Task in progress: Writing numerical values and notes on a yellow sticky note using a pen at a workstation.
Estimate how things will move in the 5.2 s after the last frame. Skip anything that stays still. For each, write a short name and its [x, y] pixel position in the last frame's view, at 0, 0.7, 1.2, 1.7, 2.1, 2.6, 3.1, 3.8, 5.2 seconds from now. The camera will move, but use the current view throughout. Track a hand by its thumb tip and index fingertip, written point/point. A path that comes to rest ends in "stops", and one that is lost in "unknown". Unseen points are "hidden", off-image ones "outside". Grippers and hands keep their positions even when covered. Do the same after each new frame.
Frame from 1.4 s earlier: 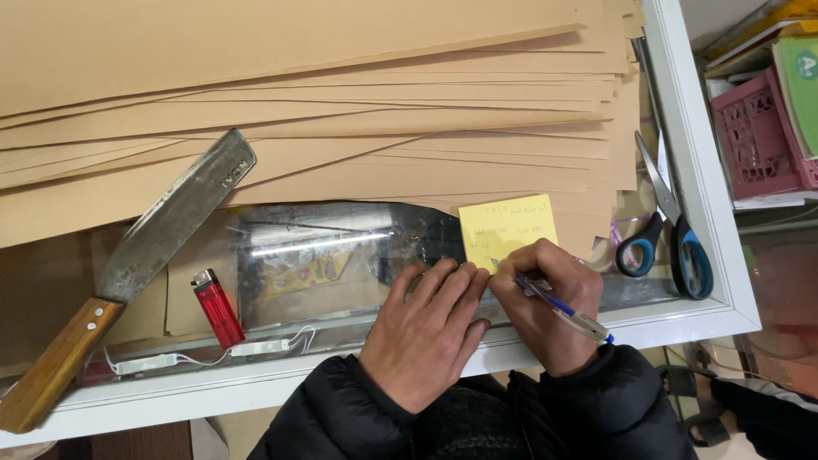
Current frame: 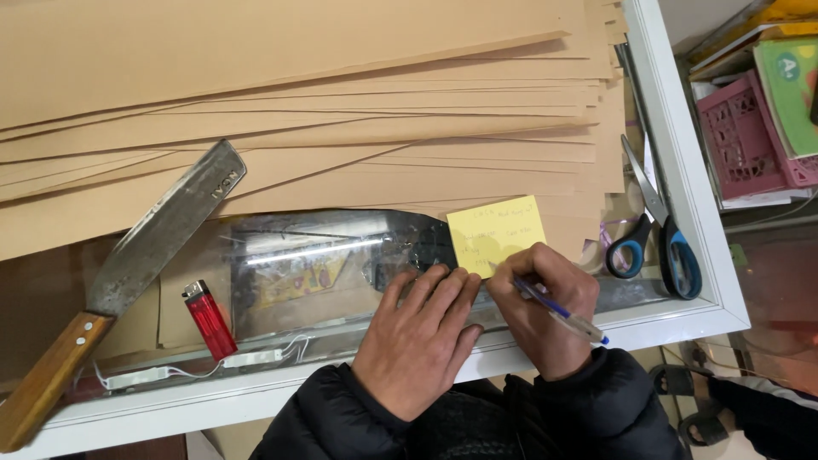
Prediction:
blue and clear ballpoint pen: [552, 305] [598, 295] [591, 288] [574, 289] [562, 296] stops
left hand: [480, 328]/[476, 276] [488, 326]/[471, 281] [508, 334]/[491, 280] stops
right hand: [508, 265]/[512, 284] [543, 255]/[553, 263] [538, 250]/[546, 255] [518, 258]/[529, 272] [512, 265]/[521, 280] stops

